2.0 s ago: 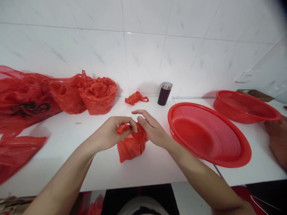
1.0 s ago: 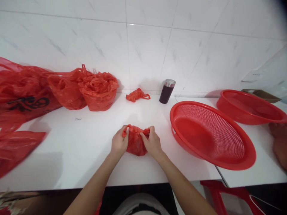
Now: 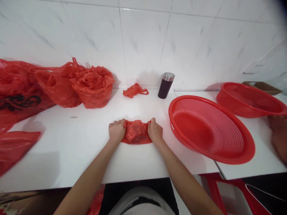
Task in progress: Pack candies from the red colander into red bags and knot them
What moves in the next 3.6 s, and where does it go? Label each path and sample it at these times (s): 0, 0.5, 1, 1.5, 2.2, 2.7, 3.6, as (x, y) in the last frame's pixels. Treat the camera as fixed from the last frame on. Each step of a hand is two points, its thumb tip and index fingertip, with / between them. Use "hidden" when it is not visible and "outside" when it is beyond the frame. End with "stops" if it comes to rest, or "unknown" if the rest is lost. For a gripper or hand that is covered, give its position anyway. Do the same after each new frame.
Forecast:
small red bag of candies: (136, 132) (134, 131) (140, 132) (120, 122) (36, 123) (30, 145) (30, 145)
left hand: (124, 124)/(125, 123) (115, 125)/(117, 130) (139, 122)/(141, 118) (121, 115)/(118, 117) (45, 110)/(39, 104) (29, 127)/(22, 120) (106, 93)/(103, 88)
right hand: (150, 123)/(150, 123) (154, 122)/(153, 122) (155, 119)/(156, 122) (156, 118)/(158, 117) (154, 120)/(156, 119) (153, 120)/(154, 120) (151, 120)/(151, 121)

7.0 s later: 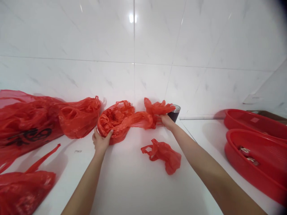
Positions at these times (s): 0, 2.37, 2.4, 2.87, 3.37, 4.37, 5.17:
red plastic bag: (165, 155) (166, 199) (165, 203) outside outside outside (162, 202)
red colander: (259, 164) (259, 164) (259, 164) outside (259, 171) (237, 169) (241, 174)
handful of dark red wrapped candies: (244, 151) (244, 151) (244, 151) (225, 150) (207, 149) (209, 173) (176, 207)
left hand: (113, 130)/(97, 127) (135, 203)/(142, 179) (135, 206)/(141, 182) outside/(150, 201) (142, 213)/(144, 196) (139, 201)/(137, 184) (156, 210)/(143, 173)

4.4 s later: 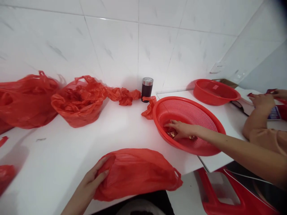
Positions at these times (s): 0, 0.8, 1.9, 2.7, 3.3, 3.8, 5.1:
red plastic bag: (137, 173) (131, 161) (134, 156) (127, 160) (129, 160) (117, 156) (97, 166)
red colander: (189, 125) (187, 127) (187, 127) (187, 127) (191, 109) (195, 108) (195, 108)
handful of dark red wrapped candies: (172, 133) (136, 161) (134, 152) (134, 152) (134, 152) hidden hidden
few red wrapped candies: (192, 137) (192, 137) (173, 137) (120, 160) (120, 160) hidden hidden
left hand: (107, 165)/(109, 154) (121, 167)/(113, 144) (112, 167)/(96, 149) (90, 174)/(95, 169) (94, 176)/(98, 168) (62, 152)/(65, 149) (120, 131)/(126, 116)
right hand: (174, 140)/(165, 125) (142, 163)/(130, 166) (173, 138)/(172, 137) (164, 152)/(161, 145) (180, 136)/(177, 127) (173, 113)/(174, 111) (76, 115)/(78, 104)

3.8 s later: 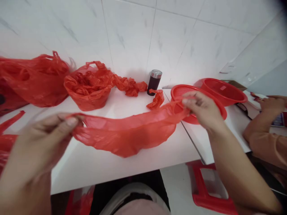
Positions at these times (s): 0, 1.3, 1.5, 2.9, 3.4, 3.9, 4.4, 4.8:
red plastic bag: (128, 134) (118, 133) (123, 130) (129, 133) (132, 128) (134, 121) stops
left hand: (82, 123)/(84, 122) (137, 109)/(140, 99) (130, 87)/(132, 99) (103, 127)/(107, 133) (123, 116)/(124, 120) (123, 110)/(124, 113) (123, 114)/(123, 115) (123, 115)/(122, 116)
right hand: (181, 103)/(182, 102) (108, 84)/(111, 75) (102, 77)/(104, 71) (155, 111)/(156, 117) (138, 122)/(143, 120) (145, 115)/(147, 114) stops

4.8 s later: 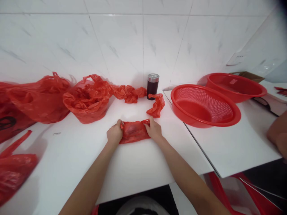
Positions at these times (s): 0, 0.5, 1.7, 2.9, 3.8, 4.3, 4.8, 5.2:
red plastic bag: (135, 131) (134, 132) (140, 132) (107, 140) (32, 177) (17, 180) stops
red plastic bag: (156, 106) (156, 106) (156, 106) (156, 106) (156, 106) (156, 106) (158, 105) (126, 142)
left hand: (122, 124)/(122, 124) (123, 124)/(122, 125) (134, 127)/(136, 124) (101, 139)/(101, 140) (26, 166)/(28, 169) (68, 167)/(70, 160) (128, 146)/(129, 139) (121, 134)/(126, 132)
right hand: (146, 124)/(147, 122) (146, 125)/(147, 123) (155, 115)/(158, 119) (148, 120)/(151, 121) (146, 121)/(150, 121) (146, 122)/(149, 122) (154, 119)/(153, 115) (136, 158)/(130, 160)

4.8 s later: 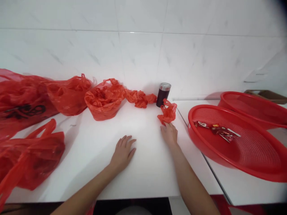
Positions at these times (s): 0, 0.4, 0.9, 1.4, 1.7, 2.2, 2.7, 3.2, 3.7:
red plastic bag: (167, 113) (134, 142) (148, 143) (146, 162) (138, 164) (142, 167) (129, 150) (144, 141) (153, 149)
left hand: (134, 147)/(135, 141) (130, 135)/(134, 133) (137, 149)/(140, 142) (122, 153)/(123, 147) (130, 154)/(128, 150) (138, 163)/(139, 155) (99, 148)/(97, 151) (132, 143)/(134, 138) (127, 147)/(139, 134)
right hand: (162, 126)/(161, 122) (141, 160)/(135, 161) (161, 153)/(159, 141) (161, 174)/(167, 184) (152, 200)/(148, 197) (154, 173)/(147, 174) (163, 158)/(160, 150) (156, 159)/(148, 157) (171, 159)/(157, 148)

